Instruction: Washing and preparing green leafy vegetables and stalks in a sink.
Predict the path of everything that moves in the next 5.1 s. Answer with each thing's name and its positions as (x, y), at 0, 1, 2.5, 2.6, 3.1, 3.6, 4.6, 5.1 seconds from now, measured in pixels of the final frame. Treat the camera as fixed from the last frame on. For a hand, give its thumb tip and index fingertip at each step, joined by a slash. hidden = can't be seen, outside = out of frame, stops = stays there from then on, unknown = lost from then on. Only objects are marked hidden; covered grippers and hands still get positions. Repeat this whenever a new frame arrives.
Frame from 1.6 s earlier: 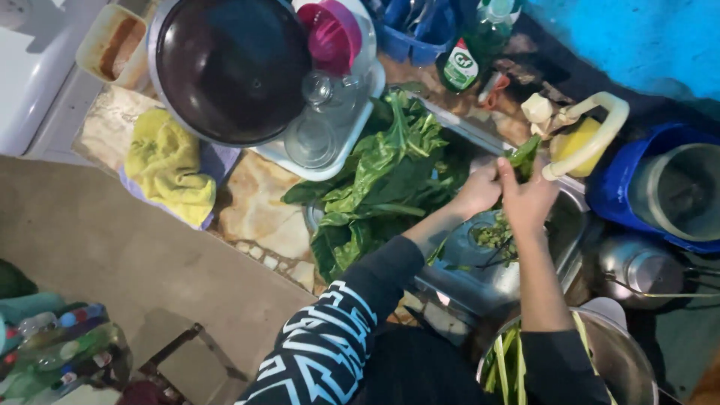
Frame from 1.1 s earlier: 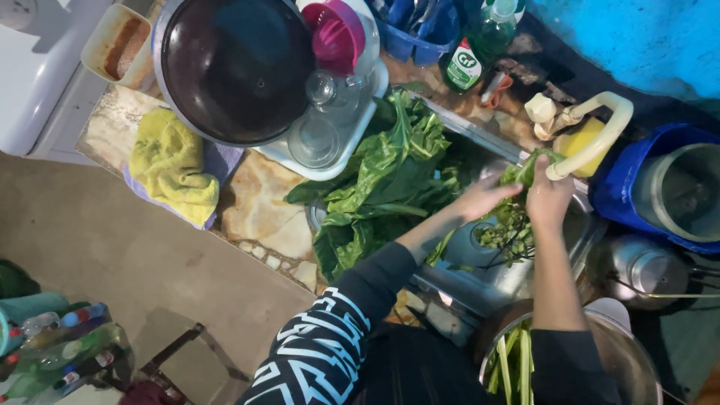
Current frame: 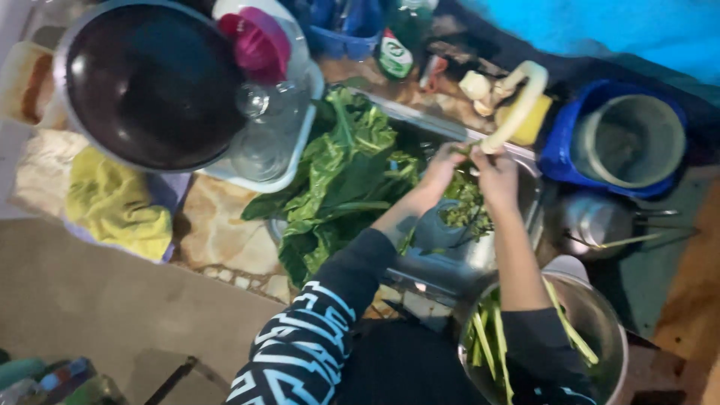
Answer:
small chard leaf with stalk: (470, 152) (474, 157) (491, 174) (495, 178) (602, 291) (560, 314) (576, 319) (576, 319)
left hand: (463, 157)/(468, 148) (453, 154)/(456, 154) (432, 173)/(447, 145) (436, 172)/(446, 144) (405, 179)/(412, 175) (397, 179)/(400, 176) (404, 184)/(398, 169) (396, 187)/(402, 177)
right hand: (476, 148)/(478, 147) (462, 146)/(464, 133) (504, 167)/(502, 158) (510, 173)/(509, 164) (590, 277)/(597, 267) (568, 354)/(567, 332) (436, 175)/(440, 166) (421, 157)/(417, 156)

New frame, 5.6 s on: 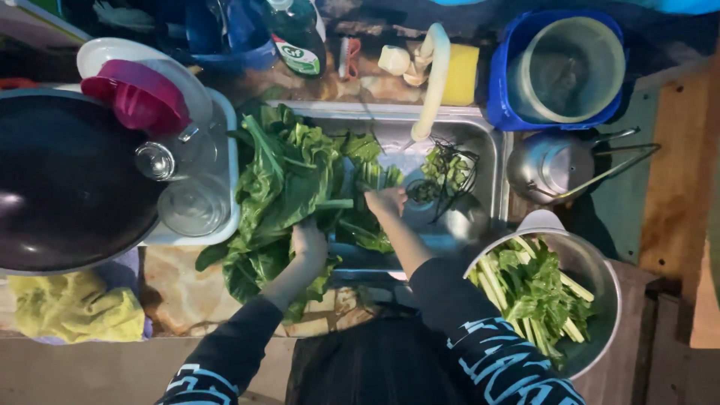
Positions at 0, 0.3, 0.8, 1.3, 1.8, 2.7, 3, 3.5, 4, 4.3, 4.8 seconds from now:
long thick chard stalk: hidden hidden hidden hidden (370, 200) (366, 190) (374, 191) (372, 189) (377, 202) (383, 225) (394, 222)
bunch of thin green stalks: (377, 191) (383, 188) (391, 190) (400, 191) (383, 202) stops
left hand: (317, 239)/(312, 233) (328, 249)/(321, 237) (343, 242)/(343, 227) (358, 232)/(357, 223) (341, 263)/(344, 257) (325, 256)/(318, 244) (308, 257)/(305, 247) (349, 226)/(327, 210) (340, 226)/(336, 215) (347, 239)/(342, 223) (349, 246)/(345, 226)
right hand: (364, 193)/(404, 188) (366, 202)/(412, 182) (380, 197)/(419, 179) (395, 198)/(414, 184) (367, 195)/(376, 195) (360, 193)/(361, 194) (384, 178)/(382, 178) (371, 180)/(368, 179) (366, 215)/(378, 217) (347, 231)/(350, 218) (353, 241)/(355, 225)

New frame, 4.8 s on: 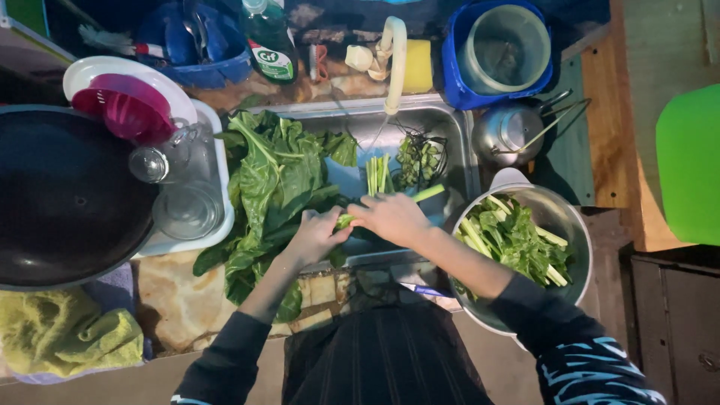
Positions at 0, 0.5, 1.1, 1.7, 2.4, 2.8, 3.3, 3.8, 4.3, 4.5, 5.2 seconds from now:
long thick chard stalk: (391, 207) (398, 218) (386, 251) (368, 148) (365, 127) (389, 119) (399, 102) (549, 174) (506, 210) hidden hidden
handful of leafy chard stalks: hidden hidden hidden hidden hidden hidden hidden (367, 178) (361, 169) (364, 174) (353, 152)
left hand: (349, 234)/(344, 215) (346, 241)/(342, 235) (339, 247)/(333, 239) (334, 244)/(314, 192) (365, 139)/(369, 126) (374, 123)/(386, 132) (371, 133)/(378, 128) (367, 168)/(351, 170) (368, 173)/(356, 174) (370, 173)/(359, 172) (361, 143)/(368, 136)
right hand: (354, 226)/(355, 211) (363, 242)/(364, 236) (350, 247)/(359, 257) (368, 128)/(358, 133) (366, 113)/(360, 120) (383, 120)/(382, 108) (393, 112)/(396, 107) (532, 183)/(527, 169) (492, 209)/(516, 198) (426, 177)/(436, 159) (367, 117)/(364, 128)

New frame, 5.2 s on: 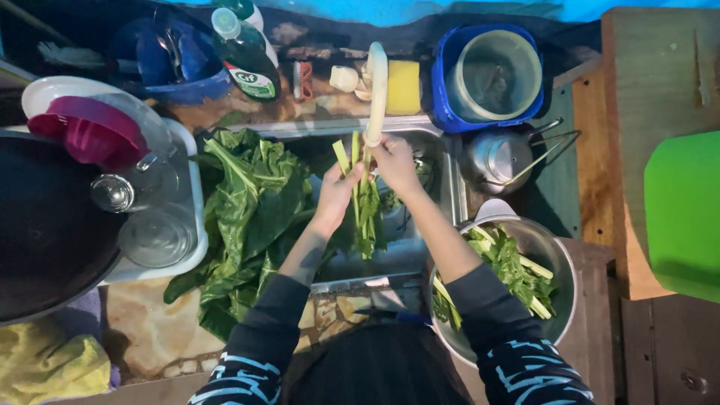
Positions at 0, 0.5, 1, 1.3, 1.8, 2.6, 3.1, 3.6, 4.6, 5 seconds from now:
handful of leafy chard stalks: (352, 174) (363, 178) (360, 171) (357, 172) (359, 166) (360, 170) (369, 161) (365, 151) (371, 168) (371, 169)
left hand: (360, 165)/(366, 159) (366, 167)/(370, 164) (359, 173)/(363, 171) (363, 172)/(362, 163) (351, 170)/(354, 166) (348, 174)/(346, 168) (350, 168)/(355, 159) (364, 156)/(369, 156) (362, 173)/(369, 172) (360, 177)/(362, 172)
right hand: (365, 140)/(362, 151) (372, 113)/(363, 106) (362, 143)/(363, 140) (359, 140)/(365, 137) (361, 156)/(365, 151) (365, 147)/(362, 147) (394, 126)/(386, 118) (367, 143)/(366, 142) (360, 149)/(358, 143) (364, 144)/(361, 139)

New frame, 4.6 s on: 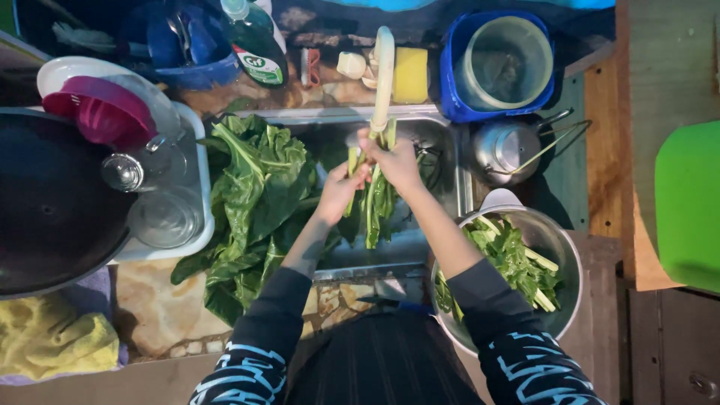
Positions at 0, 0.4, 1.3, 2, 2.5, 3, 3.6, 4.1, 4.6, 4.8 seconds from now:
handful of leafy chard stalks: (374, 163) (373, 164) (373, 163) (440, 113) (396, 134) (383, 137) (399, 152) (377, 160) stops
left hand: (364, 168)/(372, 167) (362, 173)/(364, 167) (364, 172)/(362, 167) (367, 154)/(377, 156) (374, 144)/(380, 153) (369, 199)/(370, 191) (354, 229)/(349, 223) (372, 214)/(375, 206) (373, 208)/(372, 207) (373, 202)/(374, 199)
right hand: (363, 144)/(361, 138) (367, 139)/(364, 134) (373, 130)/(362, 137) (453, 71)/(445, 70) (388, 126)/(386, 109) (373, 119)/(372, 110) (380, 135)/(383, 133) (360, 145)/(360, 144) (365, 126)/(356, 129) (367, 128)/(360, 125)

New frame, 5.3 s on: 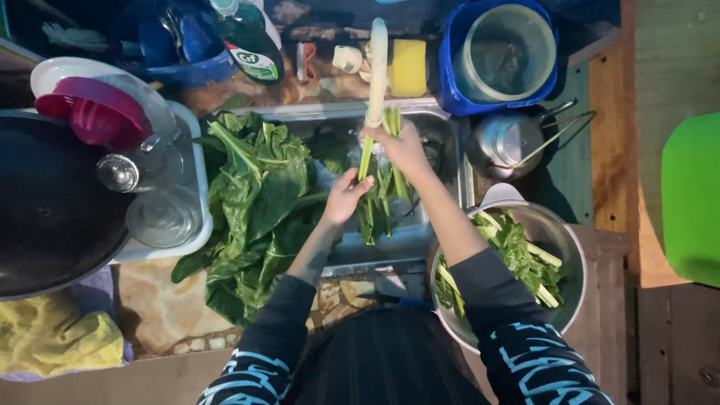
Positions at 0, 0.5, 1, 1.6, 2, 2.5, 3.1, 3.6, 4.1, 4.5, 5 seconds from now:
handful of leafy chard stalks: (380, 155) (386, 136) (369, 153) (380, 136) (371, 151) (375, 138) (377, 139) (513, 162) (481, 240) stops
bunch of thin green stalks: (376, 208) (376, 208) (376, 208) (376, 208) (376, 208) (376, 208) (376, 208) (376, 208) (376, 181) stops
left hand: (370, 179)/(368, 181) (350, 180)/(339, 162) (358, 160)/(351, 148) (367, 134)/(368, 134) (342, 159)/(345, 153) (344, 152)/(351, 156) (354, 153)/(358, 155) (371, 194)/(365, 189) (371, 204)/(353, 200) (369, 202)/(360, 194) (375, 183)/(350, 184)
right hand: (367, 128)/(363, 128) (387, 113)/(386, 105) (362, 133)/(371, 146) (378, 125)/(379, 120) (368, 129)/(380, 128) (373, 121)/(371, 129) (366, 109)/(365, 109) (511, 142)/(508, 139) (467, 251)/(481, 240) (462, 270)/(489, 242) (462, 264)/(472, 255)

